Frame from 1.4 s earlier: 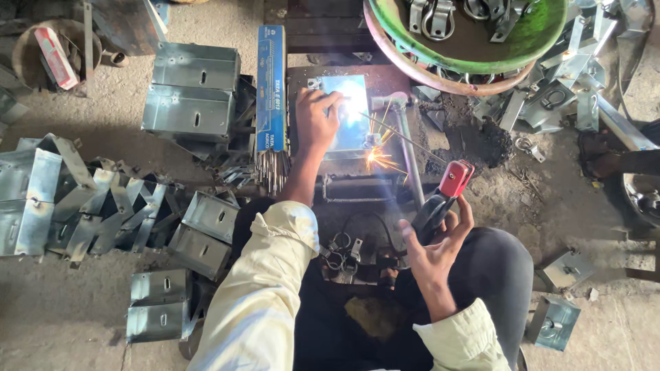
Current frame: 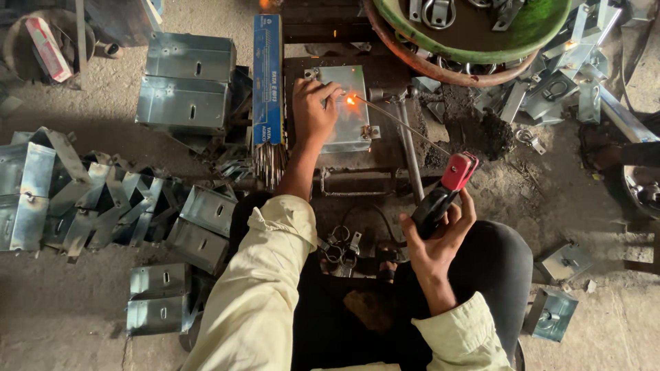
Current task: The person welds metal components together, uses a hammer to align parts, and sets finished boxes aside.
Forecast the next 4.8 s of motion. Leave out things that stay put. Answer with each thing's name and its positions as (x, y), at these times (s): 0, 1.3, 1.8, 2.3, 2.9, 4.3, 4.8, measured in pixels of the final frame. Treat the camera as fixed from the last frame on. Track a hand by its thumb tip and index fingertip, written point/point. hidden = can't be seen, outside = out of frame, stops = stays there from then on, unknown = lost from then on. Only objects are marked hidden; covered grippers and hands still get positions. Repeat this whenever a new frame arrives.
red and black welding electrode holder: (445, 193) (599, 283) hidden hidden hidden (556, 238) (468, 202)
galvanized metal box with ring latch: (341, 109) (341, 109) (340, 109) (341, 103) (346, 121) (362, 118) (356, 120)
left hand: (339, 90)/(341, 88) (338, 90)/(337, 85) (370, 150)/(311, 135) (366, 141)/(308, 121) (293, 154)/(352, 150) (319, 148)/(309, 87) (312, 163)/(304, 140)
right hand: (404, 216)/(464, 189) (636, 301)/(610, 273) (570, 283)/(566, 274) (401, 252)/(396, 242) (406, 236)/(412, 218) (599, 242)/(574, 228) (418, 221)/(492, 211)

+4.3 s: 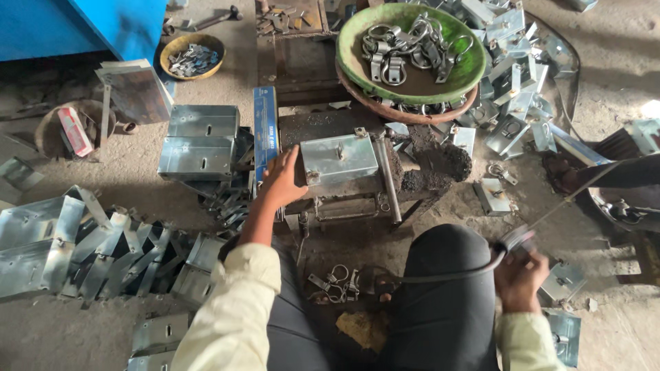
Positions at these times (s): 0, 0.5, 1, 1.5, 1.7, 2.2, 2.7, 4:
red and black welding electrode holder: (515, 243) (419, 207) (432, 213) (423, 209) (424, 208) (427, 210) (430, 205) (318, 259)
left hand: (307, 190)/(295, 143) (301, 198)/(293, 179) (296, 196)/(291, 182) (292, 193)/(289, 182) (288, 189)/(285, 179) (287, 187)/(282, 179) (287, 186)/(284, 178) (224, 199)/(219, 196)
right hand: (546, 240)/(527, 233) (387, 231)/(435, 209) (395, 238)/(443, 211) (397, 238)/(437, 208) (399, 238)/(439, 208) (400, 237)/(442, 206) (407, 233)/(441, 203) (328, 294)/(324, 262)

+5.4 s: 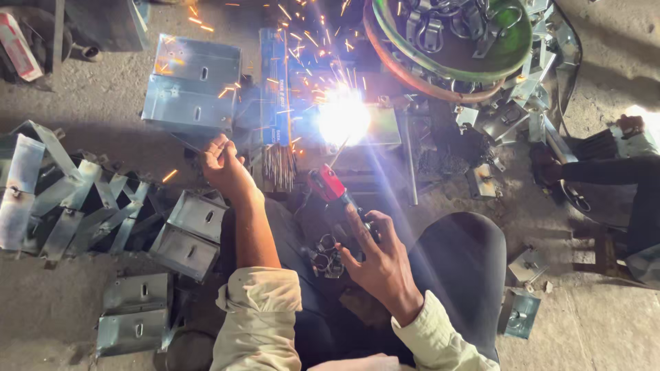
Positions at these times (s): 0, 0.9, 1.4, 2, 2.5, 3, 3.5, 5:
red and black welding electrode holder: (340, 203) (324, 200) (322, 199) (541, 205) (496, 275) hidden hidden hidden
galvanized metal box with ring latch: (357, 127) (357, 127) (357, 127) (357, 127) (356, 132) (403, 142) (539, 232) hidden
left hand: (230, 145)/(225, 139) (230, 144)/(224, 137) (225, 145)/(219, 139) (290, 143)/(279, 116) (331, 161)/(311, 101) (369, 161)/(362, 169) (498, 279)/(495, 247) (191, 317)/(181, 314)
right hand: (341, 248)/(349, 205) (332, 247)/(330, 202) (330, 246)/(328, 201) (487, 233)/(537, 210) (498, 276)/(483, 275) (543, 281)/(533, 257) (545, 271)/(558, 263) (367, 233)/(362, 221)

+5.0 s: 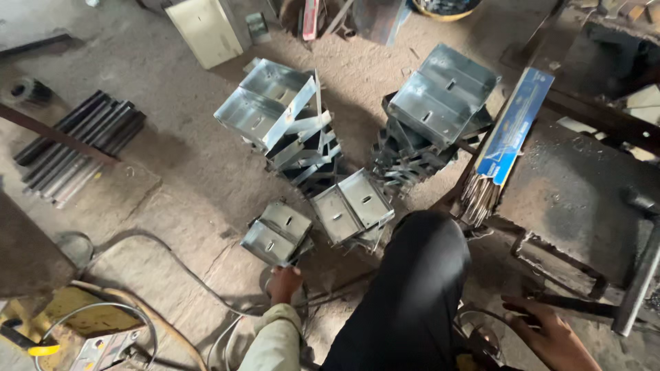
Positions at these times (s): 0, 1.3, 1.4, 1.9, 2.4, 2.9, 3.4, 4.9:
pair of slotted metal boxes: (276, 233) (299, 257) (315, 245) (365, 213) (361, 215) (361, 215) hidden hidden
pair of slotted metal boxes: hidden (302, 194) (302, 194) (302, 194) (289, 223) (284, 257) (367, 199) (363, 209)
slotted galvanized metal box: hidden hidden hidden hidden hidden (304, 236) (304, 236) (301, 281)
slotted galvanized metal box: hidden hidden hidden hidden hidden (280, 226) (280, 226) (265, 279)
left hand: (299, 267)/(292, 258) (299, 274)/(288, 268) (319, 261)/(308, 254) (357, 224)/(351, 223) (301, 269)/(284, 235) (309, 287)/(267, 270) (391, 239)/(363, 201) (312, 277)/(282, 273)
right hand: (509, 314)/(506, 297) (507, 337)/(503, 318) (501, 336)/(499, 319) (494, 340)/(495, 327) (500, 343)/(499, 330) (503, 341)/(501, 327) (512, 353)/(509, 334) (508, 333)/(509, 318)

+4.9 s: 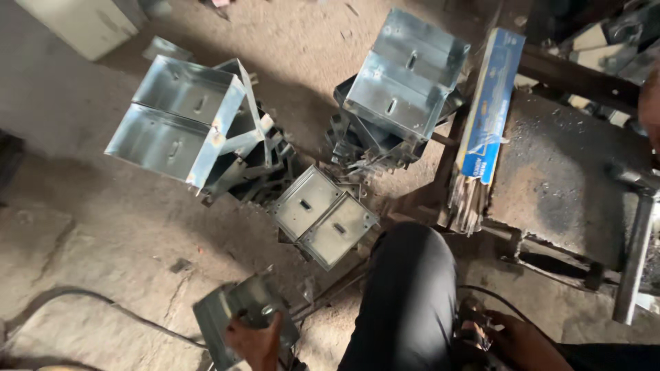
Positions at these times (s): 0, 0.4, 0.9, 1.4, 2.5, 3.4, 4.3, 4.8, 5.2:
slotted galvanized metal box: (268, 309) (321, 203) (327, 208) (331, 187) (563, 288) (571, 295) (538, 259) (543, 255) (540, 250)
slotted galvanized metal box: (222, 325) (269, 201) (284, 207) hidden (296, 224) stops
metal ring latch with strap: hidden hidden hidden hidden hidden (593, 283) (535, 266) (542, 264) (542, 256)
left hand: (278, 307)/(244, 308) (343, 232)/(309, 210) (348, 233)/(335, 227) (290, 192)/(296, 195) (570, 251)/(571, 236) (592, 283)/(570, 276) (525, 323)/(534, 284) (522, 308)/(538, 290) (521, 305)/(538, 279)
right hand: (490, 331)/(489, 313) (486, 332)/(485, 310) (468, 348)/(467, 325) (488, 357)/(483, 332) outside outside (565, 268)/(592, 255) (575, 266)/(601, 258) (592, 268)/(578, 264)

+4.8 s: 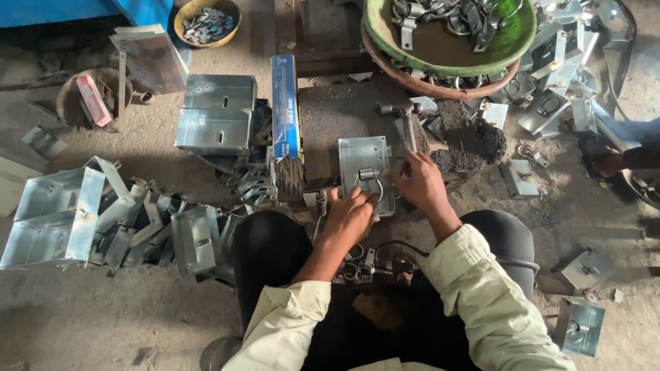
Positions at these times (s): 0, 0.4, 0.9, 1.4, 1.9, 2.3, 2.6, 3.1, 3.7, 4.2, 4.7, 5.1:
steel-handled hammer: (409, 136) (417, 142) (420, 209) (391, 185) (378, 183) (412, 163) (443, 166) (378, 153) (380, 147) (399, 153) (404, 164) (404, 164)
slotted galvanized metal box: (366, 175) (369, 174) (367, 179) (368, 177) (367, 179) (361, 151) (350, 131) (345, 132) (348, 126) (336, 130) (346, 131) (342, 139)
metal ring latch with strap: (369, 181) (372, 177) (373, 181) (374, 182) (368, 185) (366, 162) (365, 147) (363, 149) (364, 146) hidden hidden hidden
left hand: (377, 218)/(377, 200) (381, 217)/(379, 193) (381, 223)/(378, 200) (381, 222)/(377, 203) (379, 228)/(374, 209) (374, 154)/(358, 159) (348, 88)/(338, 103) (345, 87)/(338, 113) (347, 89)/(340, 115) (328, 89)/(325, 113) (332, 162)/(329, 170) (334, 132)/(334, 126)
right hand: (390, 171)/(401, 157) (417, 168)/(414, 170) (427, 240)/(423, 235) (409, 222)/(407, 211) (398, 211)/(401, 192) (414, 190)/(423, 176) (437, 212)/(453, 186) (395, 201)/(400, 179) (395, 187)/(399, 169) (407, 169)/(405, 148) (562, 282)/(555, 285) (532, 281)/(508, 289)

